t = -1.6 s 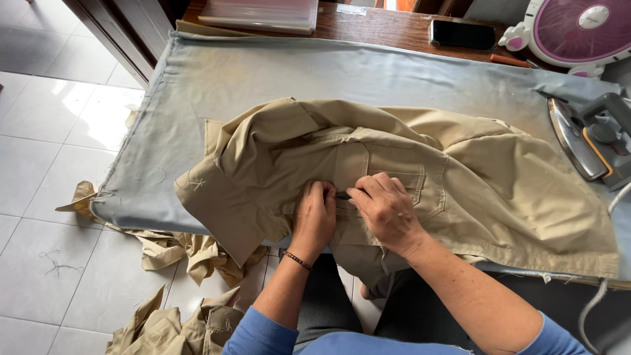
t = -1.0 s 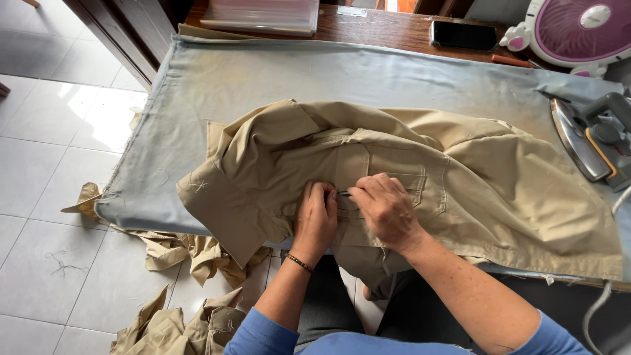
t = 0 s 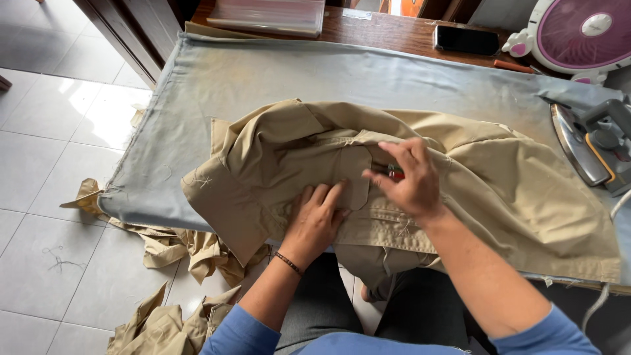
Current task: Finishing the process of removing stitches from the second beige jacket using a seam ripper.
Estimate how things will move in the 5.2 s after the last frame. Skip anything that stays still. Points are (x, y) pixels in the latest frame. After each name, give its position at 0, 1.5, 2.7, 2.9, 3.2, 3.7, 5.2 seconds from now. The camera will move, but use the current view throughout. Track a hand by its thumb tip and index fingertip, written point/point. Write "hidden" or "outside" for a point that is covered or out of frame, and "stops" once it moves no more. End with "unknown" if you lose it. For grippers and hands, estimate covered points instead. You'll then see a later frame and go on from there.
beige jacket: (398, 189) (407, 199) stops
red and black thread snips: (389, 172) (384, 225) (360, 197) (359, 196) (363, 194) (360, 194) (357, 202)
left hand: (348, 213)/(345, 181) (348, 186)/(342, 187) (347, 184)/(343, 188) (347, 185)/(344, 188) (345, 189)/(346, 191) (341, 186)/(341, 189) (341, 196)/(342, 196)
right hand: (369, 173)/(382, 146) (380, 213)/(371, 208) (359, 200)/(370, 198) (358, 199)/(369, 198) (364, 197)/(374, 197) (357, 197)/(369, 196) (361, 205)/(369, 203)

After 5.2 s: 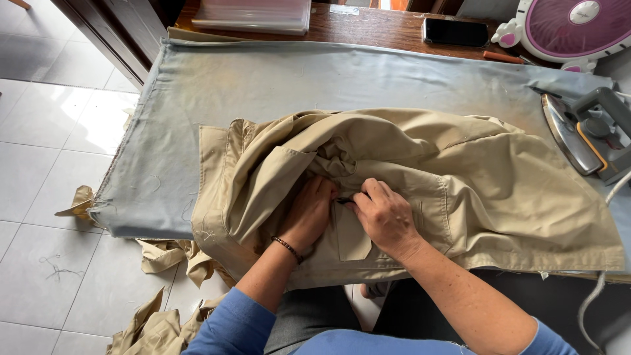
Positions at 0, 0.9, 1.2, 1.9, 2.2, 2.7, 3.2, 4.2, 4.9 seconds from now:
red and black thread snips: (347, 201) (347, 198) (345, 199) (344, 197) (362, 189) (473, 196) (421, 283) (396, 240) (381, 224)
left hand: (331, 196)/(333, 196) (334, 193)/(333, 195) (333, 191)/(331, 195) (335, 189)/(330, 193) (323, 186)/(323, 188) (318, 195)/(317, 165) (370, 244)/(351, 226) (333, 223)/(331, 226) (322, 228)/(326, 220)
right hand: (352, 204)/(360, 202) (348, 199)/(357, 198) (347, 203)/(357, 199) (343, 200)/(356, 198) (357, 191)/(368, 188) (454, 190)/(449, 186) (411, 270)/(406, 279) (387, 237)/(381, 219) (364, 219)/(364, 213)

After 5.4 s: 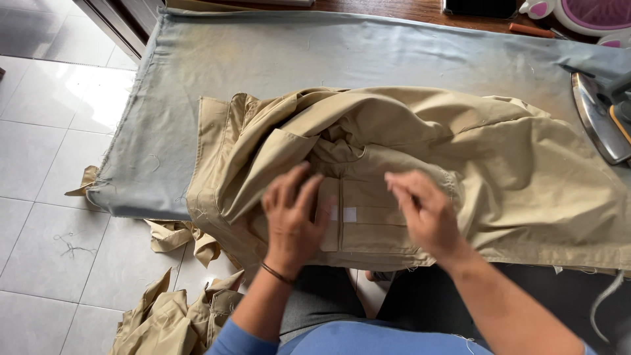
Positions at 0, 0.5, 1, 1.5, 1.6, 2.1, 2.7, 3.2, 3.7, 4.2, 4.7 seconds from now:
beige jacket: (399, 181) (397, 168) (410, 165) (413, 183) (410, 181) (414, 186) (419, 181) (409, 180) (410, 181) (415, 181) (416, 183)
red and black thread snips: (385, 175) (384, 141) (408, 141) (429, 163) (437, 170) (412, 223) (407, 210) (376, 208) (414, 201) (419, 210) (397, 218)
left hand: (331, 198)/(321, 176) (295, 132)/(286, 92) (308, 138)/(301, 99) (341, 207)/(339, 173) (340, 204)/(347, 187) (372, 207)/(353, 205) (363, 201)/(355, 201) (364, 198)/(355, 199) (306, 176)/(309, 173) (367, 212)/(367, 209) (366, 205)/(364, 208)
right hand: (393, 185)/(382, 178) (380, 133)/(379, 111) (398, 137)/(402, 108) (418, 150)/(419, 131) (428, 148)/(424, 134) (396, 211)/(386, 206) (392, 208)/(387, 192) (373, 209)/(379, 205) (397, 198)/(398, 192) (402, 207)/(405, 202) (388, 215)/(392, 210)

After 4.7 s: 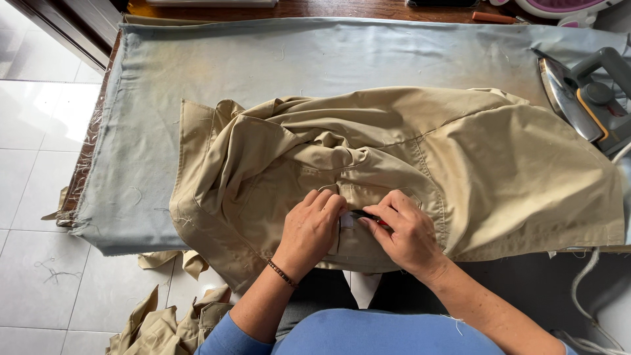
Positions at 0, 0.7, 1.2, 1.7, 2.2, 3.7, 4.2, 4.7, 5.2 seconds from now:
red and black thread snips: (373, 219) (379, 221) (377, 224) (347, 221) (378, 214) (358, 193) (339, 189) (334, 189) (365, 186)
left hand: (342, 208)/(340, 212) (347, 227)/(342, 234) (337, 218)/(333, 221) (333, 215)/(329, 220) (339, 197)/(333, 195) (327, 189)/(319, 191) (323, 186)/(317, 192) (323, 188)/(318, 192) (268, 225)/(266, 240)
right hand: (364, 217)/(368, 211) (365, 220)/(369, 209) (364, 225)/(368, 216) (348, 221)/(350, 219) (363, 214)/(367, 204) (346, 192)/(353, 186) (343, 191)/(346, 185) (338, 190)/(339, 186) (353, 186)/(356, 183)

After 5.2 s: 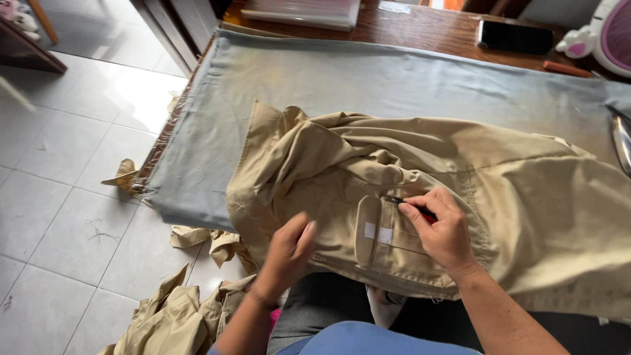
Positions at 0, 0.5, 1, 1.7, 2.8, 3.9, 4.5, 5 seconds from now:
red and black thread snips: (414, 206) (388, 207) (424, 202) hidden (377, 225) (397, 233) (387, 234) (376, 227)
left hand: (314, 225)/(309, 238) (369, 254)/(351, 217) (361, 250)/(353, 227) (361, 232)/(362, 229) (363, 238)/(355, 226) (373, 228)/(367, 230) (363, 223)/(357, 228) (365, 224)/(358, 228)
right hand: (402, 204)/(406, 202) (378, 209)/(380, 199) (409, 207)/(406, 213) (402, 230)/(391, 220) (379, 231)/(380, 219) (388, 231)/(388, 219) (382, 236)/(385, 226) (380, 232)/(382, 226)

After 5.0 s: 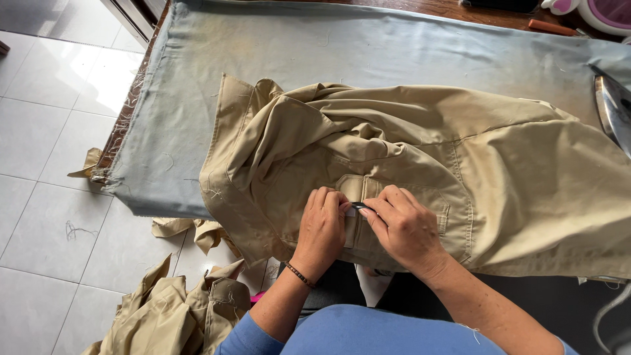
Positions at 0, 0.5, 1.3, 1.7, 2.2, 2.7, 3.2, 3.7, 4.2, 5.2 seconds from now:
beige jacket: (412, 182) (413, 183) (410, 184) (417, 182) (429, 190) (428, 192) (426, 193) (425, 191) (428, 191) (422, 187)
red and black thread snips: (361, 206) (361, 207) (379, 210) (482, 213) (437, 290) (451, 292) (456, 286) (439, 273) (437, 280) (453, 291)
left hand: (349, 203)/(343, 208) (350, 203)/(342, 208) (311, 185)/(312, 185) (356, 220)/(331, 185) (390, 253)/(403, 252) (427, 267)/(421, 272) (425, 259)/(413, 257) (422, 258)/(415, 256) (427, 263)/(418, 262) (410, 275)/(418, 273)
right hand: (365, 210)/(367, 204) (366, 209)/(368, 207) (370, 211)/(369, 205) (461, 204)/(457, 203) (434, 276)/(428, 271) (432, 284)/(433, 282) (448, 284)/(455, 275) (433, 275)/(444, 272) (431, 280)/(440, 275) (441, 289)/(447, 277)

